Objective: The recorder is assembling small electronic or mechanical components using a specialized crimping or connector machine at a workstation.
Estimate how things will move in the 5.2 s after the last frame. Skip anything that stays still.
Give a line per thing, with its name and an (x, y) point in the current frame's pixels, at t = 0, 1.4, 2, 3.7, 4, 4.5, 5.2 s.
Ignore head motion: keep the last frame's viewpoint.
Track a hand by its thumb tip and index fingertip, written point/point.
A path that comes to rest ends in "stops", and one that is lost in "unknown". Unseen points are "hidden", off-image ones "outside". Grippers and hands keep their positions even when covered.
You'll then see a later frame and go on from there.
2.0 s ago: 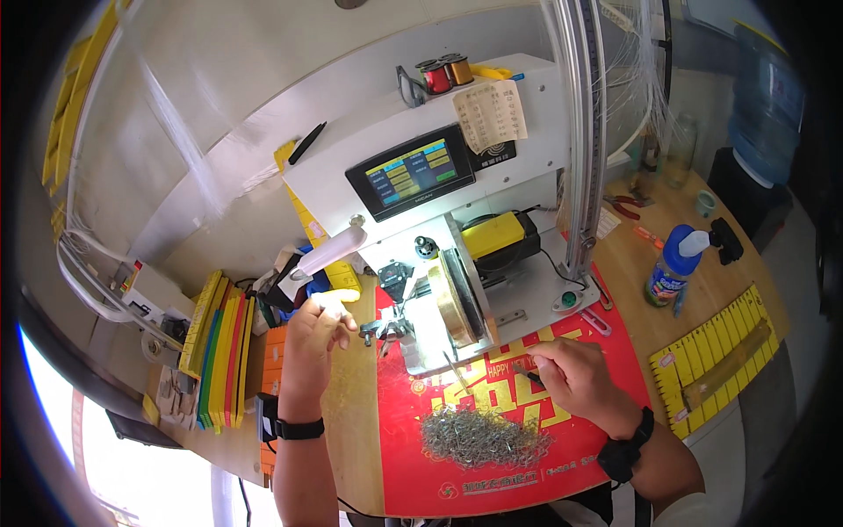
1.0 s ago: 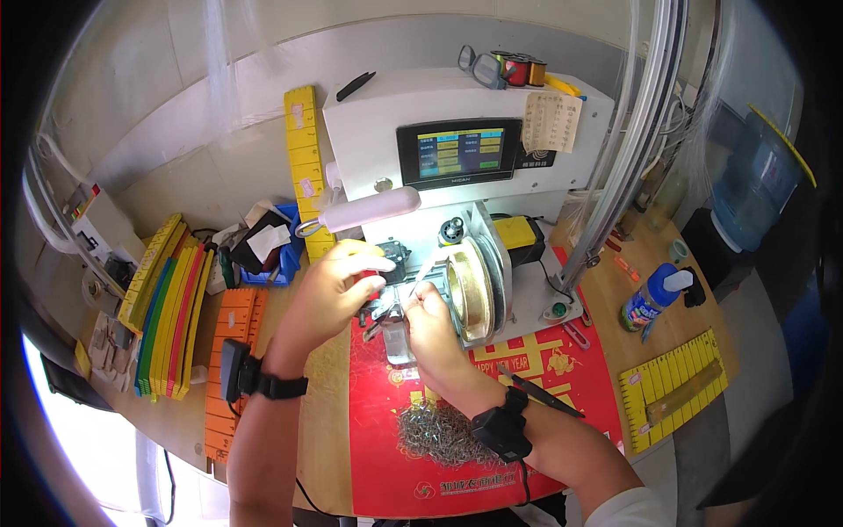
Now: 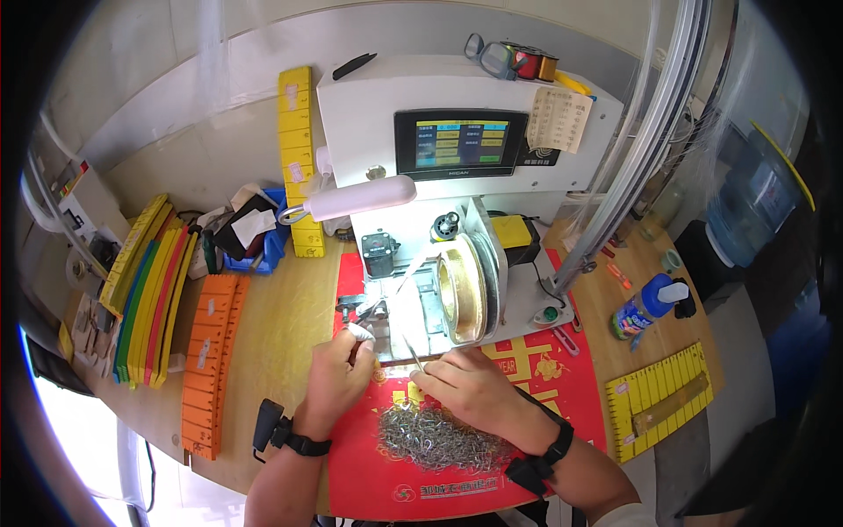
left hand: (368, 343)/(367, 344) (371, 345)/(369, 344) (371, 343)/(370, 341) (310, 295)/(314, 301) (308, 302)/(316, 305) (301, 305)/(308, 308) (308, 308)/(312, 305)
right hand: (441, 390)/(419, 373) (439, 415)/(451, 387) (511, 416)/(514, 407) (616, 381)/(598, 400) (649, 326)/(631, 339) (612, 363)/(608, 368) (575, 390)/(585, 385)

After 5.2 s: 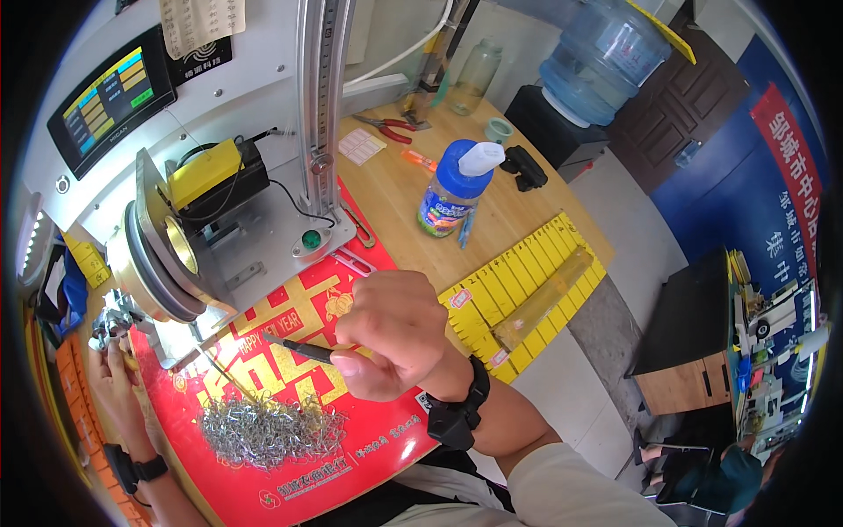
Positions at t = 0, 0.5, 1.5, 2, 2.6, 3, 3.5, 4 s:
black thread snips: (319, 353) (319, 353) (354, 354) (376, 336) (228, 399) (196, 376) (200, 374) (186, 360)
left hand: (109, 343)/(114, 336) (108, 341)/(112, 333) (83, 341)/(78, 319) (108, 323)/(104, 311) (103, 312)/(105, 298) stops
right hand: (333, 351)/(351, 337) (297, 436)/(317, 417) (390, 391)/(397, 366) (414, 360)/(419, 345) (202, 443)/(163, 417) (188, 415)/(148, 384) (198, 394)/(144, 377) (194, 391)/(145, 362)

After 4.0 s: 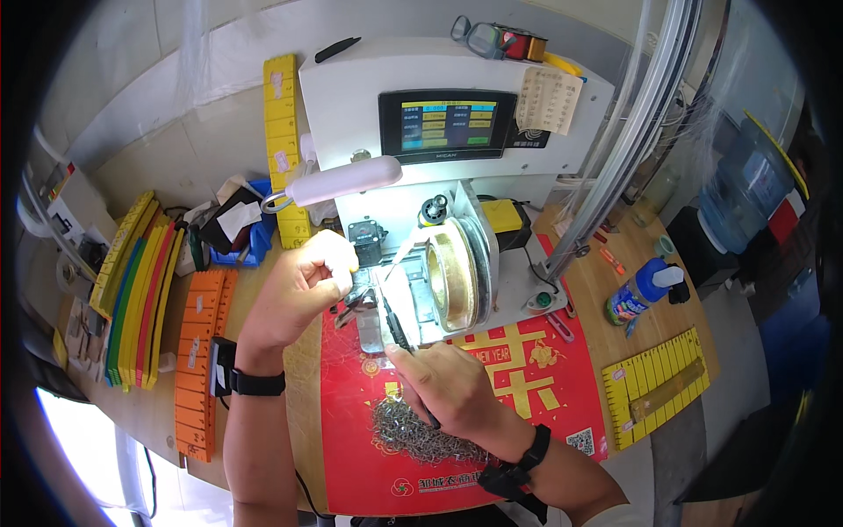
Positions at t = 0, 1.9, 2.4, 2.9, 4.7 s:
black thread snips: (406, 353) (551, 383) stops
left hand: (348, 284)/(350, 275) (248, 290)/(257, 252) (339, 299)/(338, 295) (346, 289)/(346, 268) (391, 362)/(395, 355)

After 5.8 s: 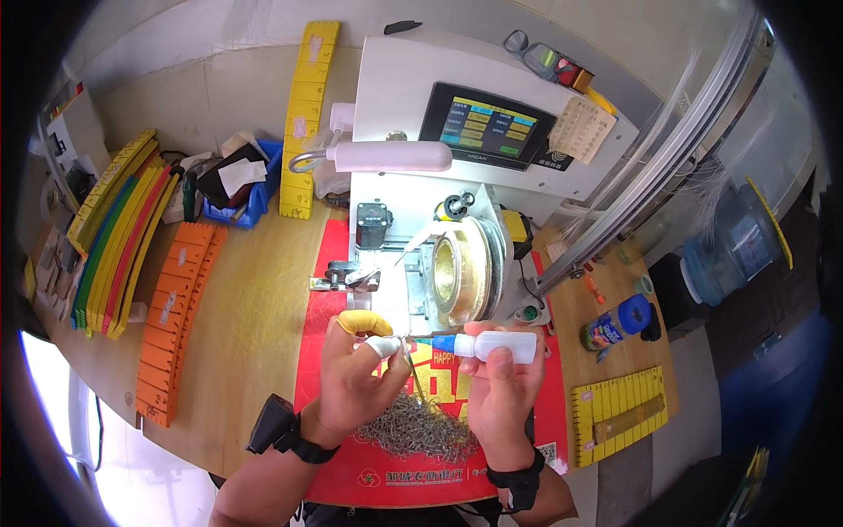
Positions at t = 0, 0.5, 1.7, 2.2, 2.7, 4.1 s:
black thread snips: (527, 393) (527, 393) (527, 393) (537, 399) (490, 410) (503, 394)
small white glue bottle with blue nozzle: (493, 347) (483, 342) (642, 307) stops
left hand: (399, 352)/(396, 345) (395, 353)/(393, 348) (379, 340)/(385, 334) (389, 343)/(389, 337) (395, 342)/(392, 336) (385, 336)/(377, 331)
right hand: (499, 351)/(501, 334) (484, 345)/(492, 333) (637, 321)/(665, 303) (550, 416)/(562, 398) (473, 423)/(491, 412) (417, 392)/(407, 371)

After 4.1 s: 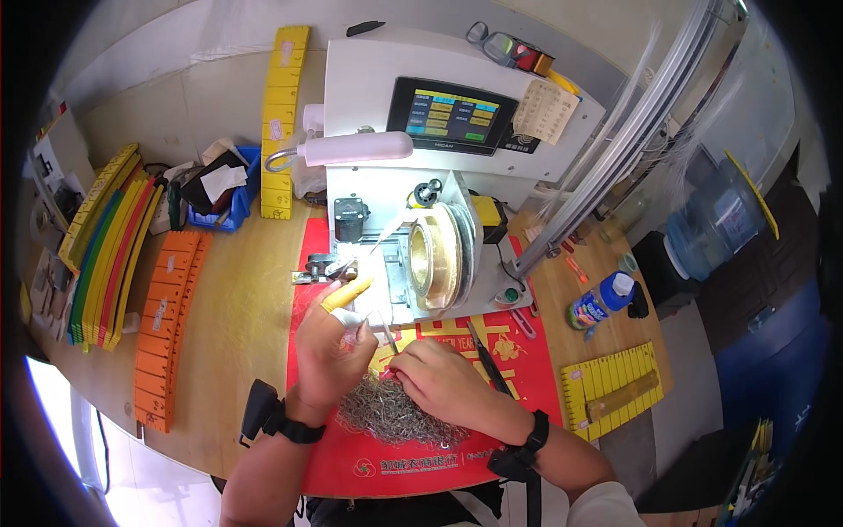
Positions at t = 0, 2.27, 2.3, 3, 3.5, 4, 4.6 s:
left hand: (368, 325)/(359, 321) (560, 334)/(593, 293) (562, 329)/(590, 294) (504, 473)/(527, 461) (463, 445)/(456, 440) (397, 320)/(413, 282) (370, 294)/(375, 264)
right hand: (404, 380)/(393, 360) (609, 350)/(608, 345) (630, 344)/(628, 341) (757, 85)/(749, 87) (678, 46)/(673, 49) (554, 251)/(548, 248) (524, 263)/(518, 260)

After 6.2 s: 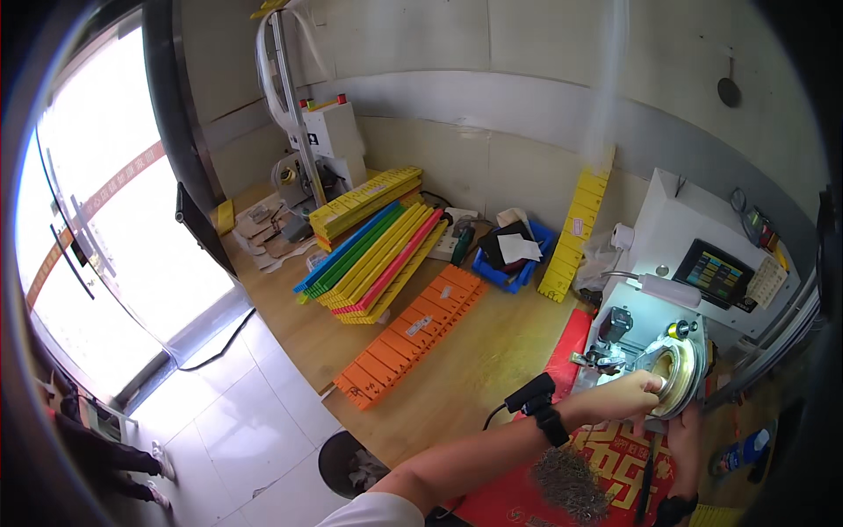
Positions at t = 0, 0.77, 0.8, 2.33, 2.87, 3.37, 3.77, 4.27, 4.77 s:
left hand: (655, 405)/(661, 410) (555, 409)/(581, 392) (554, 408)/(580, 392) (633, 367)/(635, 360) (597, 362)/(597, 354) (575, 402)/(585, 391) outside/(608, 508) (586, 521)/(608, 499) (594, 507)/(612, 501)

